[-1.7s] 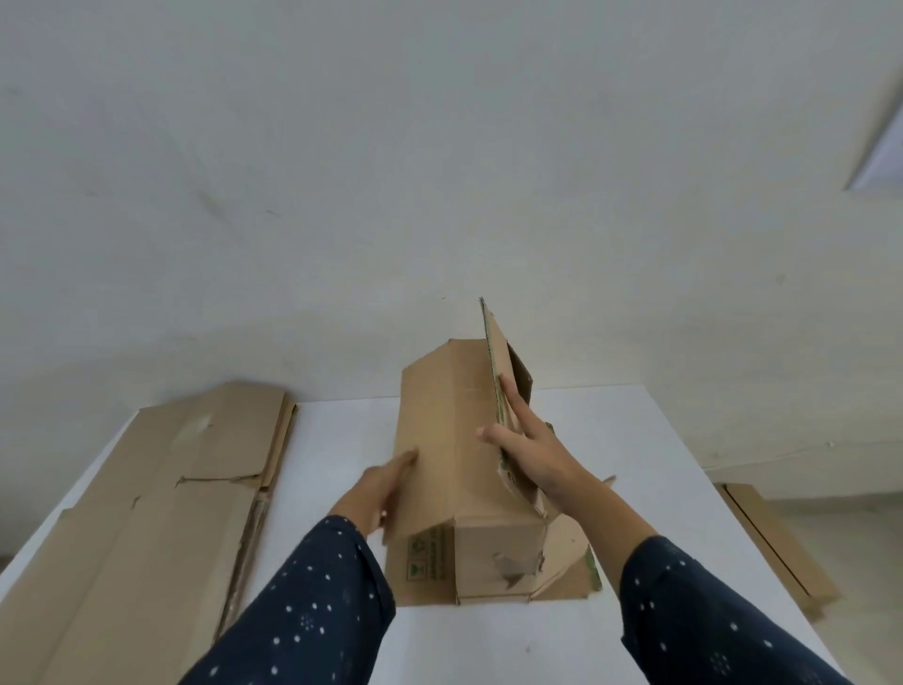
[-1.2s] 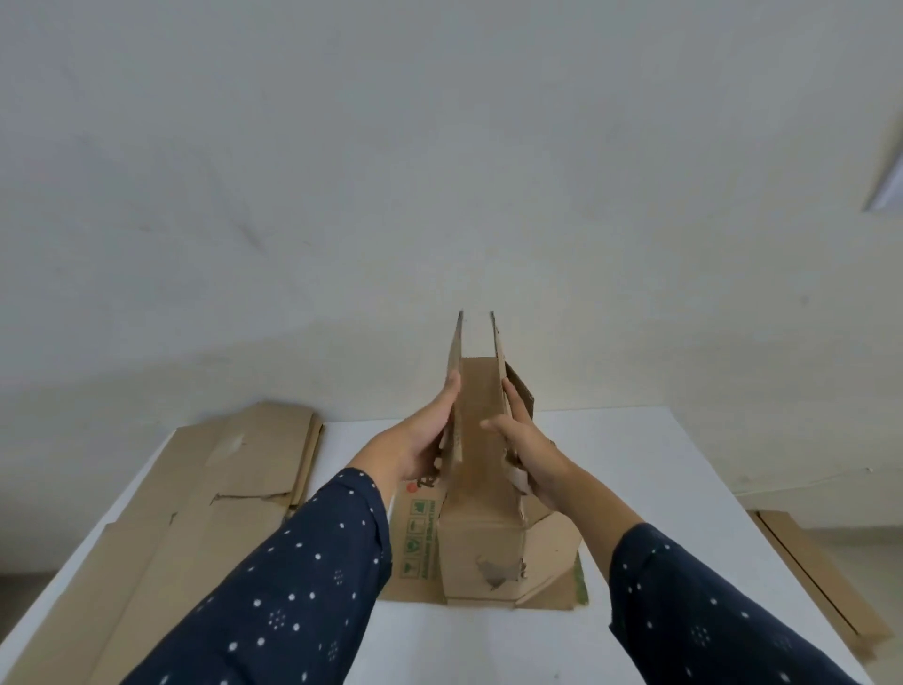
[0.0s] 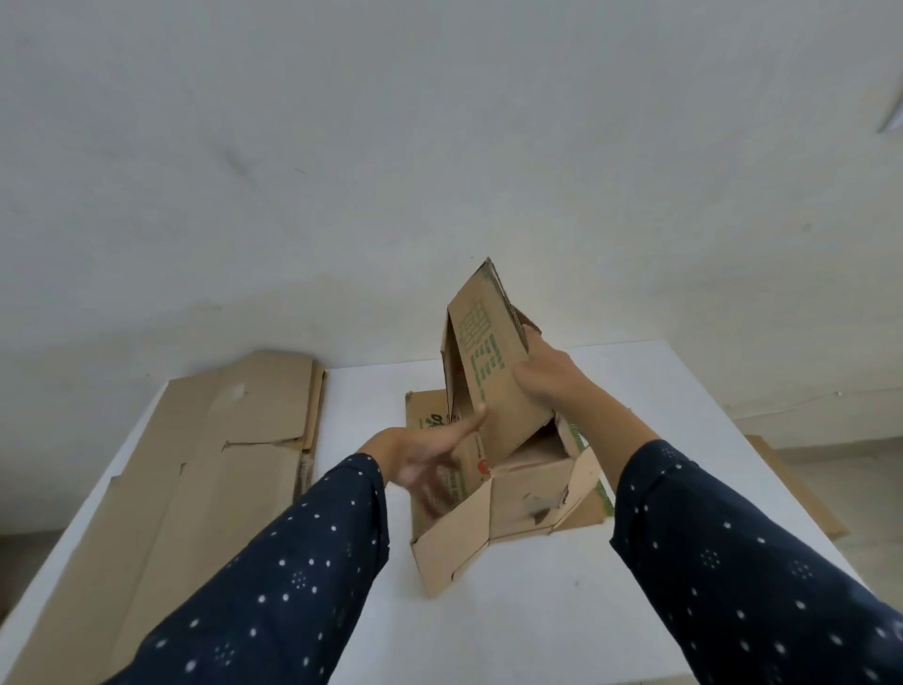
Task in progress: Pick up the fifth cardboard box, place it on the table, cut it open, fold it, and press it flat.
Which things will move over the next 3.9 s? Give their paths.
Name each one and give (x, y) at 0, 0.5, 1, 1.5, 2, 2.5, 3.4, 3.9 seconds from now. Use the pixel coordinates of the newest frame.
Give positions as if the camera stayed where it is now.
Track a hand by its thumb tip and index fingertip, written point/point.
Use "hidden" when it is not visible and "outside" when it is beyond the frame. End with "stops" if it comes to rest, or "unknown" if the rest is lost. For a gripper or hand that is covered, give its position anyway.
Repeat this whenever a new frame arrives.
cardboard box with green print: (501, 438) (529, 440) (527, 436) (506, 425) (528, 420) (513, 422) (497, 509) (495, 498)
left hand: (490, 406)/(471, 436) (553, 336)/(472, 319) (519, 336)/(483, 280) (505, 317)/(487, 287) (483, 270)/(499, 277) (439, 338)/(458, 410) (430, 452)/(422, 416) (479, 444)/(460, 419)
right hand: (516, 365)/(515, 332) (524, 424)/(539, 374) (550, 359)/(551, 360) (555, 350)/(541, 342) (499, 266)/(489, 265) (501, 299)/(490, 302) (524, 444)/(516, 411) (491, 440)/(495, 415)

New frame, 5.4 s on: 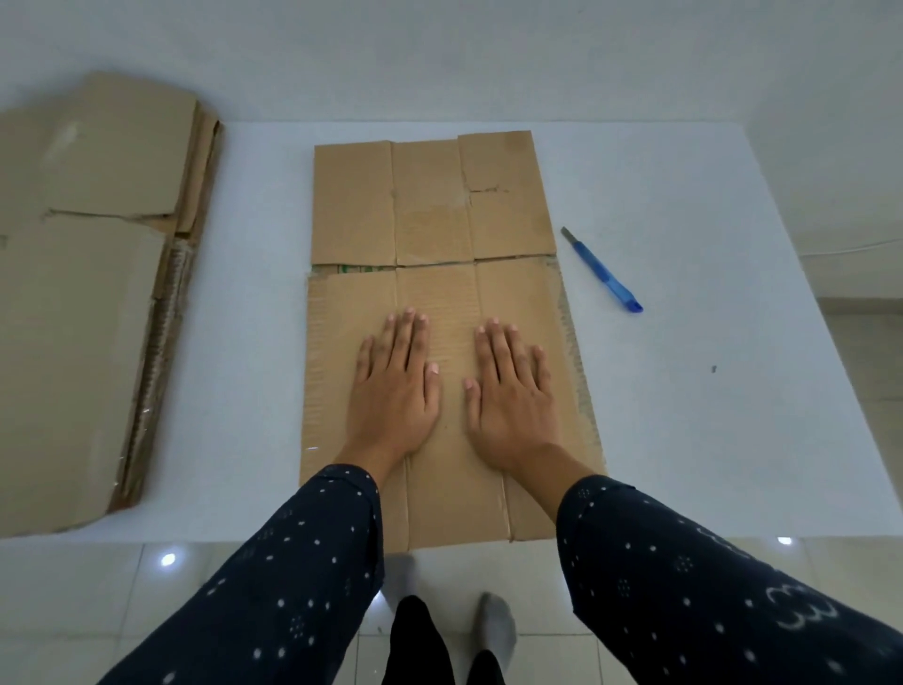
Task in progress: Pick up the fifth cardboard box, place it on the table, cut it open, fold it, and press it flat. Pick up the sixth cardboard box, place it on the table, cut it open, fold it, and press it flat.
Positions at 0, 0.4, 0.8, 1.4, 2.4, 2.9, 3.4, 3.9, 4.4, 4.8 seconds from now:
cardboard box with green print: (444, 339) (438, 350) (396, 346) (17, 278) (68, 319) (53, 291) stops
cardboard box with yellow print: (823, 333) (823, 333) (823, 333) (823, 333) (823, 333) (823, 333) (823, 333) (823, 333) (823, 333) (735, 336)
left hand: (430, 367)/(418, 320) (351, 364)/(280, 353) (240, 321)/(235, 315) outside outside (281, 296)/(283, 238) (821, 247)/(815, 198) outside (789, 339)/(762, 319) (713, 351)/(669, 351)
right hand: (474, 379)/(489, 328) (515, 376)/(569, 337) (499, 348)/(522, 329) (57, 276)/(118, 231) (125, 323)/(173, 290) (432, 331)/(462, 270) outside outside (873, 328)/(868, 310) (767, 344)/(761, 345)

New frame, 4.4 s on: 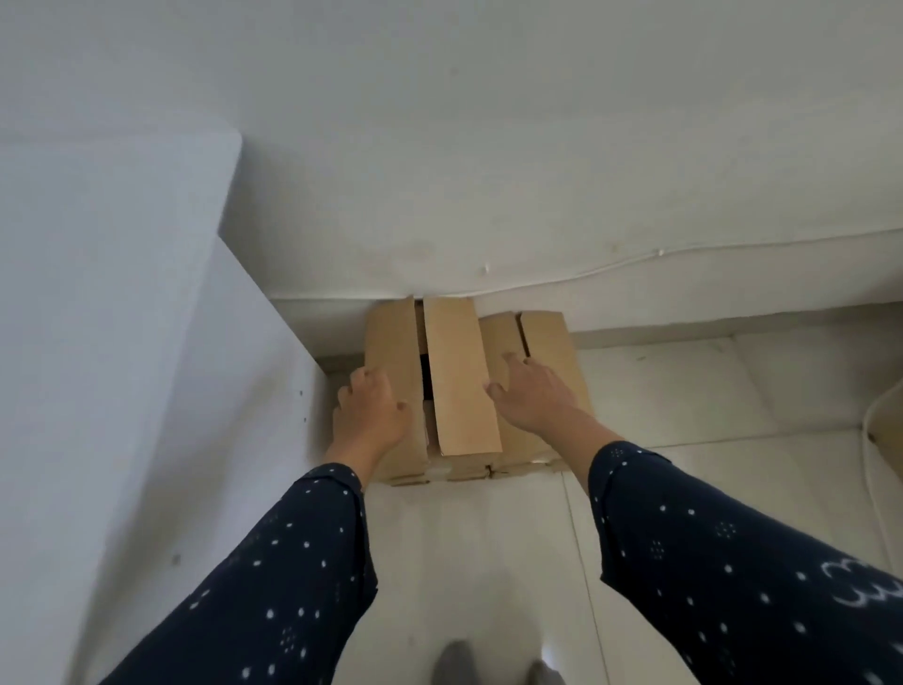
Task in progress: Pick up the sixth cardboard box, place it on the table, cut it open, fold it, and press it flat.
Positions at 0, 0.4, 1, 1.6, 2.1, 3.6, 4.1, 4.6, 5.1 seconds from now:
cardboard box with yellow print: (427, 381) (429, 394) (460, 302) hidden hidden outside outside outside outside
left hand: (404, 402)/(383, 376) (409, 414)/(369, 417) (428, 344)/(356, 352) unknown
right hand: (488, 380)/(506, 353) (468, 399)/(484, 399) (537, 333)/(566, 327) unknown

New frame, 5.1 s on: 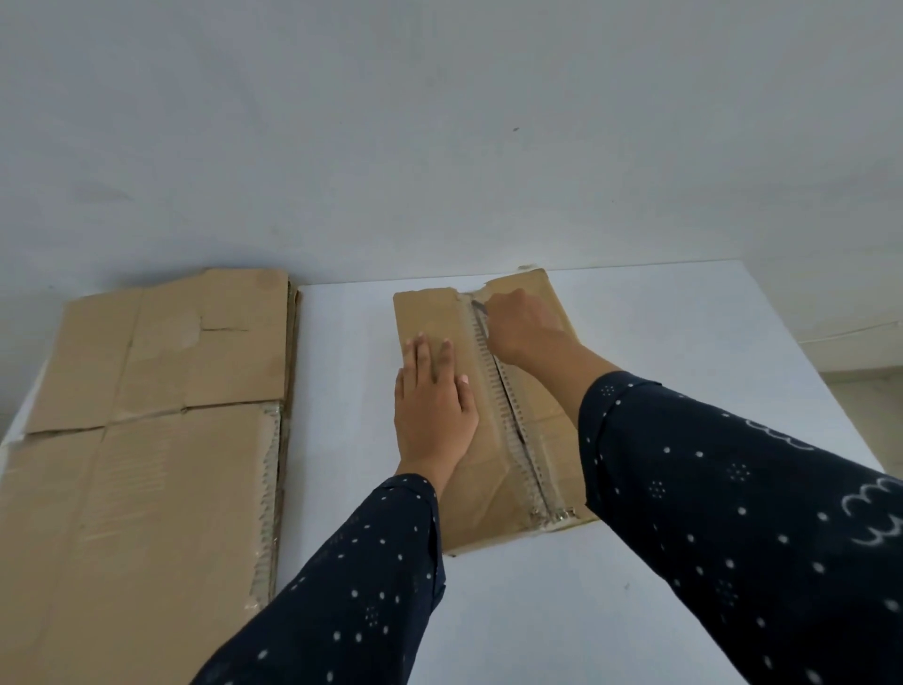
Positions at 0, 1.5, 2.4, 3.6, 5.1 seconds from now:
cardboard box with yellow print: (497, 417) (511, 419) (515, 419) (501, 435) (491, 404)
blue utility knife: (483, 311) (645, 600) (644, 578) (672, 412) (669, 344)
left hand: (455, 376)/(440, 340) (470, 439)/(467, 402) (478, 443)/(470, 408) (547, 378)/(492, 331) (563, 371)/(541, 339)
right hand: (508, 323)/(501, 333) (623, 554)/(601, 550) (631, 531)/(609, 533) (647, 413)/(633, 429) (637, 346)/(625, 369)

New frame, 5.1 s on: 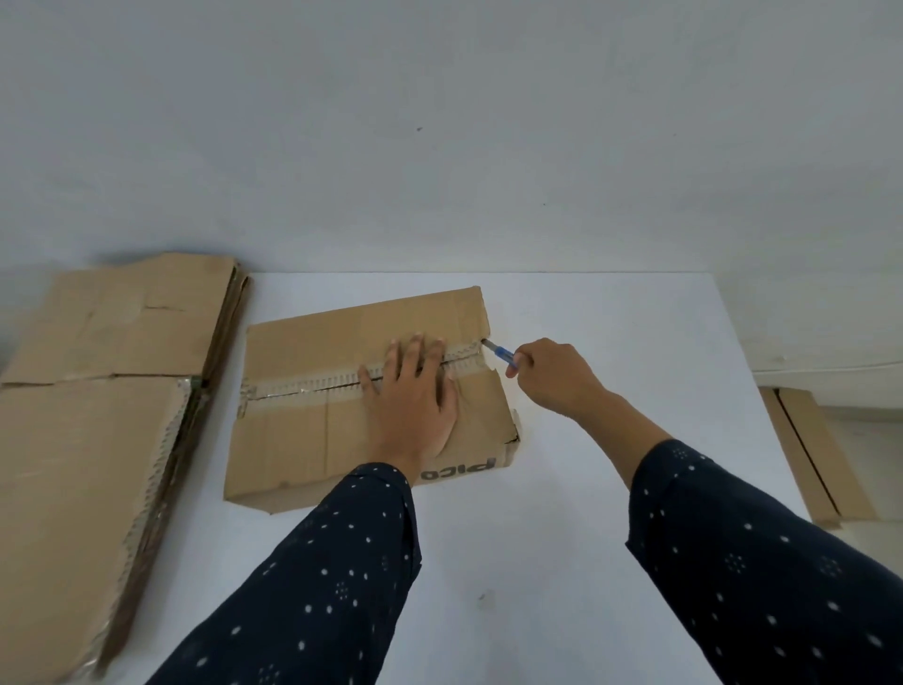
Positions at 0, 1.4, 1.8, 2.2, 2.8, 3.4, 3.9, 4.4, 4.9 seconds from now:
cardboard box with yellow print: (370, 398) (370, 392) (342, 405) (360, 425) (377, 436) (364, 430) (365, 431) (385, 453) (398, 403)
blue utility knife: (504, 354) hidden (532, 427) stops
left hand: (446, 373)/(437, 340) (368, 361)/(343, 309) (342, 377)/(296, 341) (322, 382)/(286, 368) (381, 436)/(326, 359) (207, 404)/(199, 351) (283, 377)/(287, 374) (316, 390)/(307, 323) (271, 328)/(240, 322)
right hand: (526, 355)/(519, 378) (454, 434)/(491, 363) (447, 385)/(470, 352) (332, 452)/(417, 398) (410, 418)/(439, 376) (516, 436)/(539, 363) (411, 403)/(412, 449) (395, 505)/(423, 391) (430, 314)/(447, 251)

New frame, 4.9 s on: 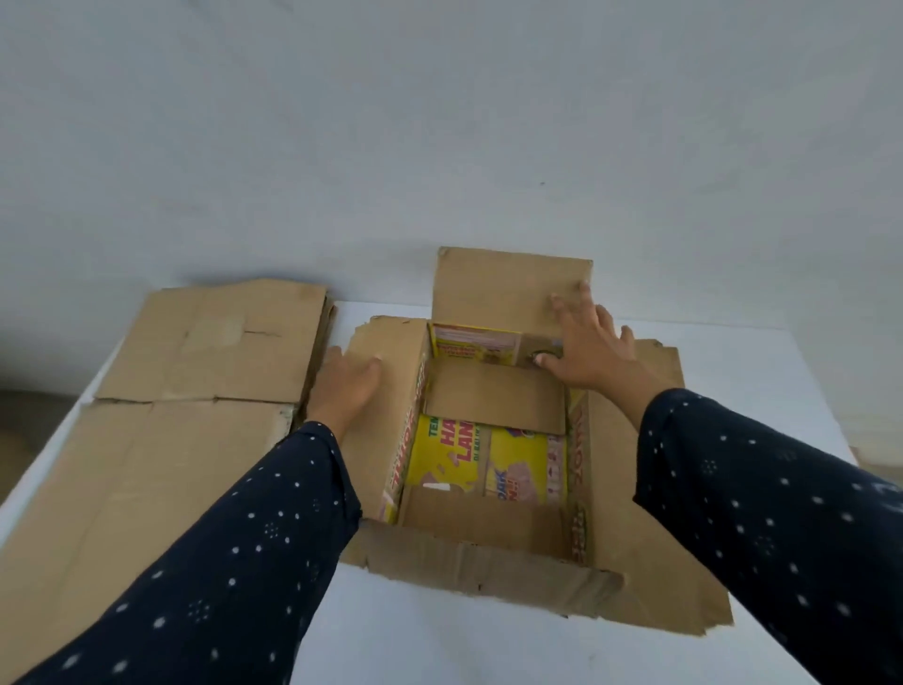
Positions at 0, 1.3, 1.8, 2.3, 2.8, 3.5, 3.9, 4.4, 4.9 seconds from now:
cardboard box with yellow print: (501, 445) (488, 472) (529, 510) (562, 524) (553, 482) (555, 546) (523, 564) (493, 539) (487, 504)
left hand: (377, 362)/(340, 353) (416, 374)/(411, 395) (469, 373)/(507, 365) (523, 476)/(496, 527) (451, 301)/(443, 343) (505, 358)/(512, 349) (479, 488)/(460, 445) (468, 407)/(441, 400) (482, 429)/(473, 391)
right hand: (538, 359)/(555, 299) (540, 363)/(559, 288) (545, 313)/(594, 289) (580, 422)/(610, 301) (549, 439)/(591, 310) (621, 371)/(629, 272) (598, 467)/(575, 446) (523, 465)/(522, 425) (511, 445)/(520, 407)

